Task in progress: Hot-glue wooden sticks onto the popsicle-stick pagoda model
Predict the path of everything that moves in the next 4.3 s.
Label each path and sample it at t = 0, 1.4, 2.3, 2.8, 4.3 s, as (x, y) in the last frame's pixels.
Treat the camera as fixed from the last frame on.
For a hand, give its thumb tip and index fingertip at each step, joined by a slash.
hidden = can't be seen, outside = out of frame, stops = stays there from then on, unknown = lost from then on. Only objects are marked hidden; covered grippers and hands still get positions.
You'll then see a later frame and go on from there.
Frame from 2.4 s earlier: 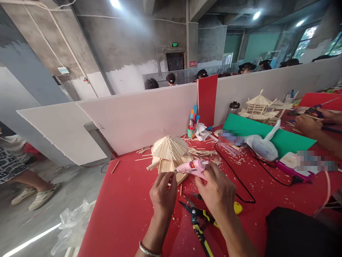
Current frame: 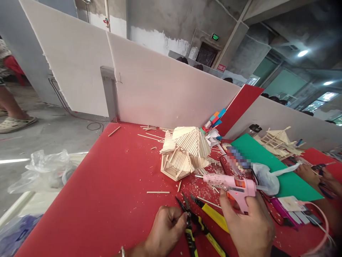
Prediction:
pink hot glue gun: (234, 187) (238, 181) (221, 185) (219, 187) (217, 178)
left hand: (190, 212)/(173, 229) (188, 209)/(173, 224) (185, 203)/(171, 218) stops
right hand: (226, 189)/(235, 190) (224, 191)/(238, 191) (223, 187)/(225, 184) (222, 189)/(221, 184) (220, 183)/(219, 170)

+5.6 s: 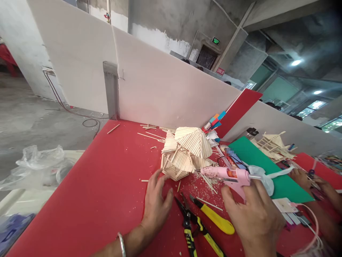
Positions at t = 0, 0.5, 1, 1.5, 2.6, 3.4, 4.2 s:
pink hot glue gun: (229, 176) (229, 177) (239, 178) (239, 178) (238, 179) (238, 179) (236, 176)
left hand: (167, 188)/(171, 178) (164, 184)/(169, 174) (167, 184)/(174, 178) (166, 185)/(175, 178) (167, 185)/(174, 180) (167, 184)/(172, 186) (167, 185)/(171, 188)
right hand: (231, 181)/(238, 176) (229, 180)/(237, 181) (241, 185)/(248, 181) (240, 184)/(248, 179) (242, 185)/(247, 178) (241, 185)/(246, 179) (237, 182)/(243, 177)

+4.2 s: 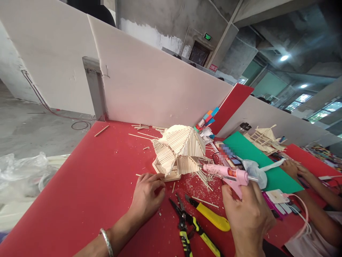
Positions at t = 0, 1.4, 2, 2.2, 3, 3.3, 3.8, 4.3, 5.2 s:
pink hot glue gun: (230, 174) (229, 172) (231, 176) (231, 176) (229, 177) (230, 179) (236, 180) (226, 179) (220, 174)
left hand: (161, 187)/(165, 191) (160, 187)/(165, 191) (160, 186)/(164, 190) (160, 183)/(163, 183) (160, 183)/(163, 183) (160, 183)/(163, 184) (160, 182)/(163, 178) stops
right hand: (231, 180)/(237, 174) (227, 179)/(235, 177) (224, 181)/(232, 179) (229, 184)/(230, 183) (227, 186)/(227, 184) (226, 188)/(228, 188) (233, 189)/(233, 190) (225, 189)/(228, 183) (221, 184)/(222, 179)

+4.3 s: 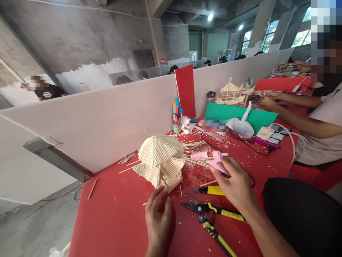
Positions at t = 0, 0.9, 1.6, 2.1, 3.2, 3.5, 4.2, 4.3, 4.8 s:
pink hot glue gun: (211, 157) (204, 157) (208, 164) (210, 166) (212, 162) (212, 162) (210, 163) stops
right hand: (214, 167)/(213, 160) (209, 164)/(208, 160) (214, 171)/(212, 165) (216, 173)/(215, 168) (216, 170)/(216, 165) (216, 170)/(215, 165) (216, 170)/(216, 167) (215, 171)/(216, 167) (214, 172)/(213, 166)

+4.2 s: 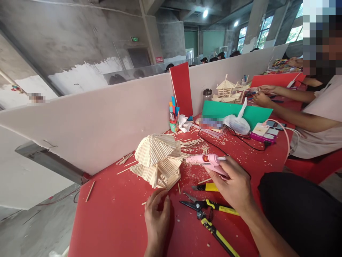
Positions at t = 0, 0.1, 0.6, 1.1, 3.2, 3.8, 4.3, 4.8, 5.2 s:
pink hot glue gun: (206, 161) (206, 161) (204, 162) (199, 168) (170, 215) (178, 210) (181, 199) (178, 196) (179, 195)
right hand: (212, 168)/(212, 165) (212, 168)/(212, 164) (210, 170)/(209, 163) (206, 174)/(205, 169) (187, 202)/(175, 203) (197, 202)/(182, 198) (198, 195)/(186, 189) (189, 195)/(181, 188) (193, 193)/(183, 186)

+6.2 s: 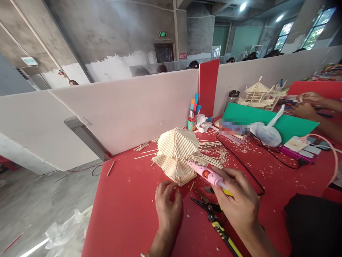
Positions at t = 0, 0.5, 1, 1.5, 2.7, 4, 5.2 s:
pink hot glue gun: (206, 173) (203, 174) (205, 171) (204, 172) (189, 177) (197, 175) (205, 189)
left hand: (175, 190)/(179, 186) (175, 191)/(176, 180) (175, 190)/(175, 179) (179, 192)/(182, 182) (177, 191)/(177, 177) (179, 194)/(179, 179) (180, 194)/(181, 180)
right hand: (217, 178)/(213, 171) (216, 179)/(210, 169) (216, 177)/(212, 169) (213, 176)/(210, 168) (205, 176)/(194, 168) (211, 177)/(202, 168) (219, 192)/(210, 182)

